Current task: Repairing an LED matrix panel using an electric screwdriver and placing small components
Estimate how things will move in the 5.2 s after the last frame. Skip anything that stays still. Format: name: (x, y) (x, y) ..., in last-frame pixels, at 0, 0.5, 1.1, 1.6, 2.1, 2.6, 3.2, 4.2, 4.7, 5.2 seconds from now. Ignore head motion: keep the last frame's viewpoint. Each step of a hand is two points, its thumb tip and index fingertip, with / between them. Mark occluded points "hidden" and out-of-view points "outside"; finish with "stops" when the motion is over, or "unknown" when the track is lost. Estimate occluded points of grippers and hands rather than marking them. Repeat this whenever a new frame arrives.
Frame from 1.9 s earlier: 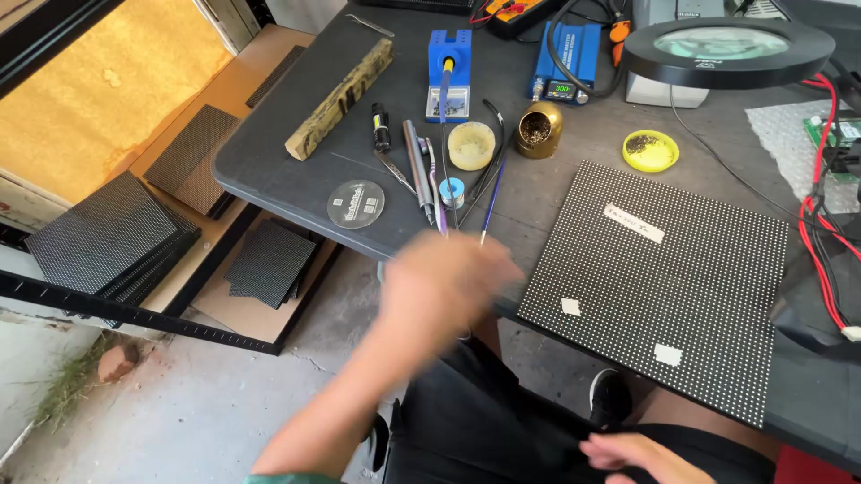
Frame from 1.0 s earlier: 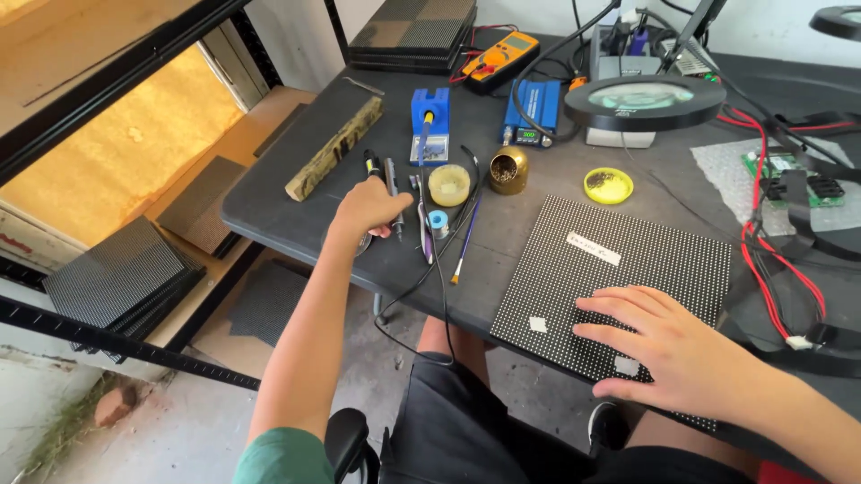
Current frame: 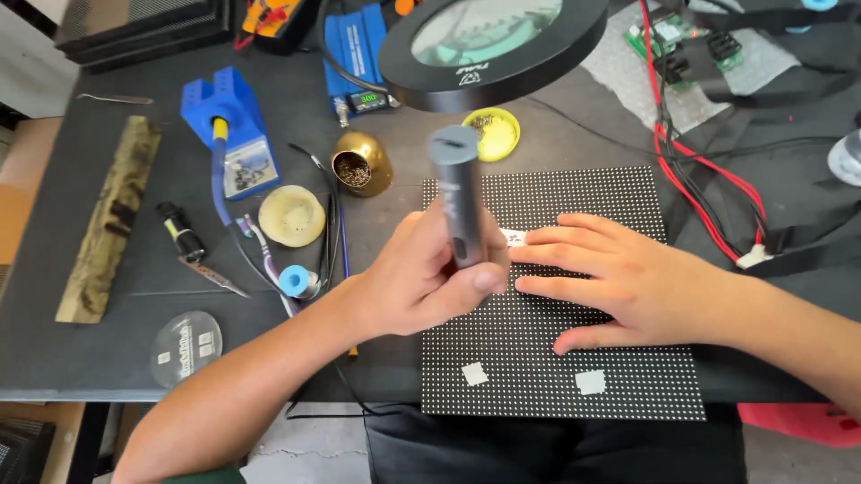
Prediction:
grey electric screwdriver: (460, 204) (428, 173) (401, 155) (368, 50) (398, 88) (523, 149) (535, 176) (550, 204) (556, 215) (549, 203)
left hand: (495, 275)/(489, 268) (462, 221)/(492, 256) (454, 181)/(454, 139) (449, 59)/(414, 74) (438, 96)/(435, 106) (523, 182)/(551, 181) (543, 219)/(562, 199) (561, 241)/(558, 248) (560, 251)/(557, 236) (555, 242)/(554, 239)
right hand: (553, 352)/(519, 286) (566, 369)/(529, 296) (553, 298)/(550, 254) (556, 301)/(553, 260) (551, 301)/(548, 243) (551, 328)/(545, 245) (550, 325)/(558, 254) (554, 326)/(546, 240) (554, 322)/(549, 249) (553, 305)/(552, 260)

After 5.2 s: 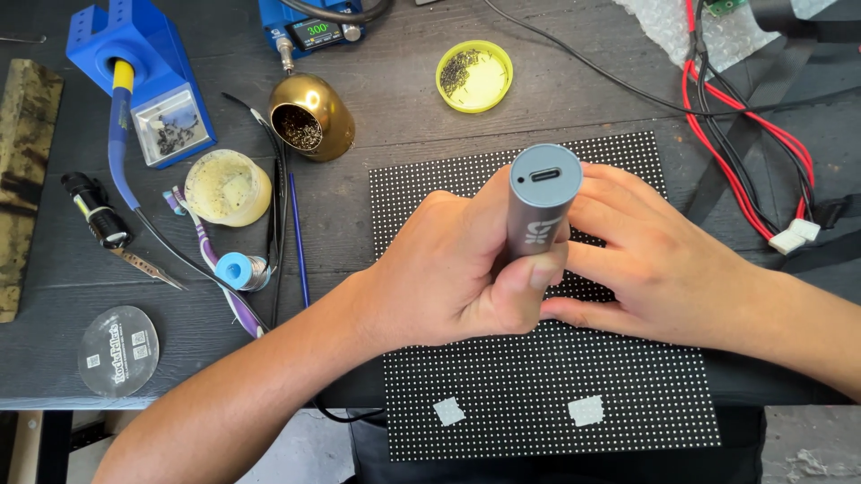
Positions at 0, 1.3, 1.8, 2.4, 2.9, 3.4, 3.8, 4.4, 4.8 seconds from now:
grey electric screwdriver: (537, 218) (530, 221) (503, 198) (308, 167) (325, 138) (342, 130) (341, 127) (336, 114) (335, 112)
left hand: (545, 260)/(541, 244) (544, 264)/(537, 251) (524, 251)/(534, 230) (311, 213)/(427, 197) (357, 166)/(369, 132) (378, 169)/(386, 136) (371, 166)/(378, 141) (368, 146)/(376, 124) (369, 143)/(371, 119)
right hand: (540, 312)/(538, 255) (540, 299)/(541, 268) (529, 298)/(525, 262) (538, 253)/(540, 237) (500, 147)/(490, 138) (527, 277)/(540, 264) (513, 290)/(536, 280) (521, 176)/(539, 177) (475, 75)/(484, 72)

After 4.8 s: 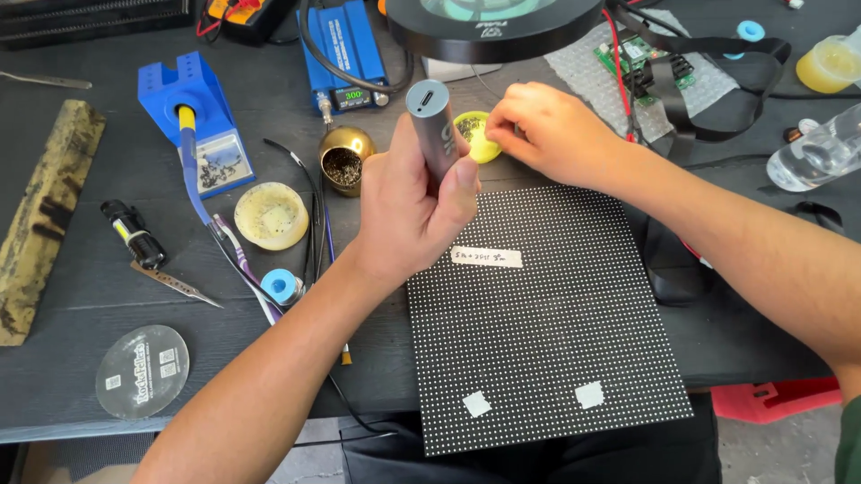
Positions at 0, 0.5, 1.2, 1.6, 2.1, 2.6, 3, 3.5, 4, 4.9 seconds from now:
grey electric screwdriver: (439, 144) (481, 164) (457, 127) (452, 119) (441, 116) (447, 129) (499, 165) (498, 171) (511, 192) (507, 208)
left hand: (467, 163)/(456, 151) (505, 174)/(503, 166) (475, 128)/(478, 114) (467, 121)/(473, 110) (459, 118)/(462, 115) (464, 122)/(483, 127) (522, 163)/(522, 149) (515, 171)/(511, 163) (542, 194)/(527, 179) (561, 202)/(560, 225)
right hand: (490, 134)/(494, 133) (547, 199)/(537, 189) (507, 146)/(503, 134) (508, 149)/(502, 143) (509, 151)/(503, 145) (512, 171)/(505, 149) (550, 213)/(539, 207) (544, 261)/(556, 249) (540, 271)/(559, 247) (555, 303)/(544, 247)

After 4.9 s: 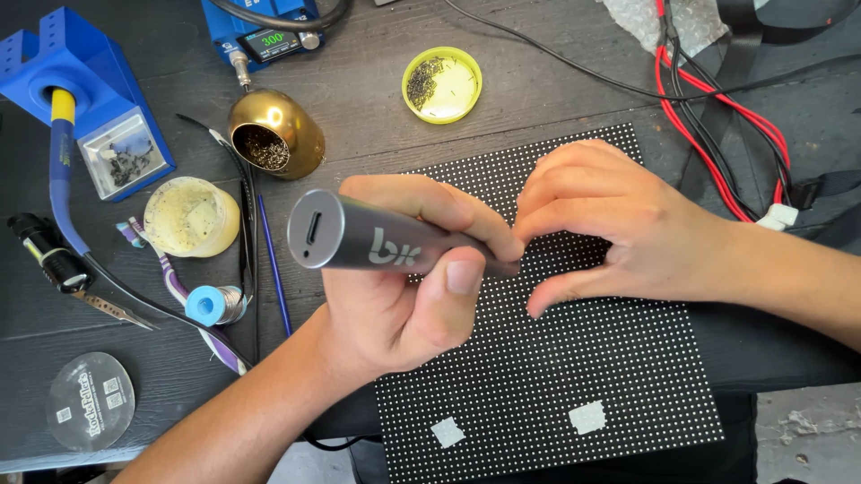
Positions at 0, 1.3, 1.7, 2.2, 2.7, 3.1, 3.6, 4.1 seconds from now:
grey electric screwdriver: (410, 247) (482, 255) (503, 262) (461, 203) (272, 160) (365, 102) (359, 87) (376, 173)
left hand: (482, 251)/(512, 252) (530, 281)/(530, 248) (536, 288)/(512, 254) (517, 245)/(493, 197) (325, 143)/(297, 120) (407, 101)/(406, 70) (390, 83)/(412, 77) (433, 189)/(414, 123)
right hand: (533, 323)/(516, 248) (559, 363)/(500, 242) (559, 367)/(506, 243) (557, 361)/(503, 252) (546, 360)/(500, 272) (539, 348)/(503, 278) (532, 340)/(510, 274) (543, 222)/(529, 217)

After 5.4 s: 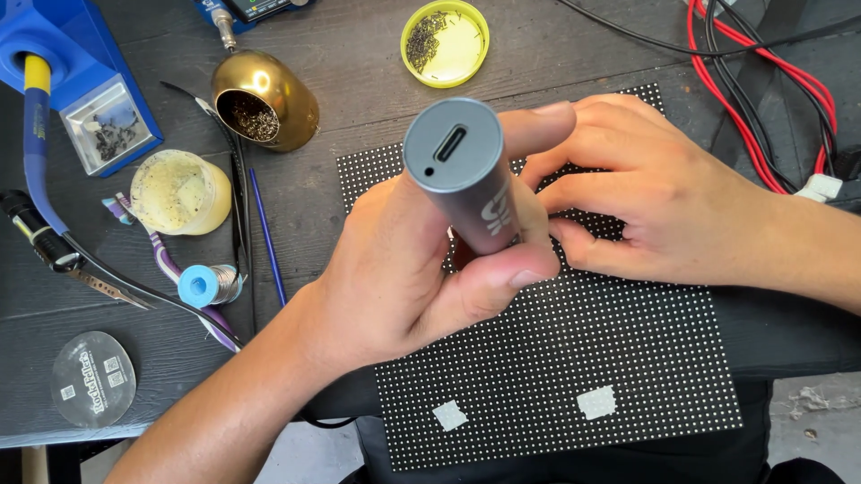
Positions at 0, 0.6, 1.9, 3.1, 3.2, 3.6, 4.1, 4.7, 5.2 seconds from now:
grey electric screwdriver: (480, 195) (490, 197) (457, 158) (529, 236) (531, 245) (523, 247) (544, 261) (548, 259) (551, 254)
left hand: (533, 260)/(556, 129) (541, 264)/(556, 126) (512, 218)/(506, 83) (571, 295)/(563, 193) (559, 299)/(580, 177) (555, 301)/(549, 222) (568, 300)/(584, 219) (569, 303)/(554, 239) (571, 301)/(553, 236)
right hand: (546, 225)/(533, 218) (542, 236)/(536, 220) (537, 273)/(539, 274) (544, 273)/(569, 264) (546, 289)/(545, 242) (542, 278)/(526, 230) (542, 298)/(532, 209) (541, 299)/(533, 231) (543, 300)/(534, 224)

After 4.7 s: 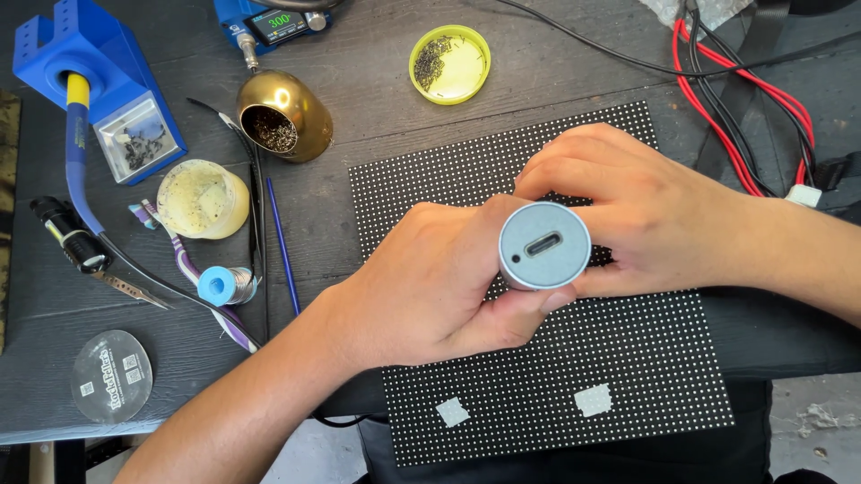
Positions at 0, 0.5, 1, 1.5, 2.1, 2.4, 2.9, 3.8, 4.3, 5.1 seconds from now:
grey electric screwdriver: (540, 254) (542, 250) (543, 246) (545, 251) (316, 153) (305, 165) (310, 259) (284, 209) (265, 191) (255, 195)
black LED matrix panel with white labels: (529, 281) (529, 281) (529, 281) (529, 281) (570, 227) (586, 198) (569, 202) (545, 243) stops
left hand: (558, 293)/(545, 237) (559, 291)/(544, 235) (558, 292)/(552, 228) (562, 294)/(539, 246) (379, 208)/(414, 159) (359, 208)/(389, 184) (350, 303)/(374, 300) (325, 235)/(359, 252) (316, 211)/(361, 231) (303, 220)/(352, 236)
right hand: (536, 296)/(528, 233) (537, 298)/(529, 227) (539, 297)/(519, 209) (536, 294)/(522, 212) (572, 231)/(524, 164) (573, 198)/(534, 135) (553, 376)/(463, 256) (544, 375)/(457, 248) (531, 355)/(465, 218) (541, 420)/(446, 323)

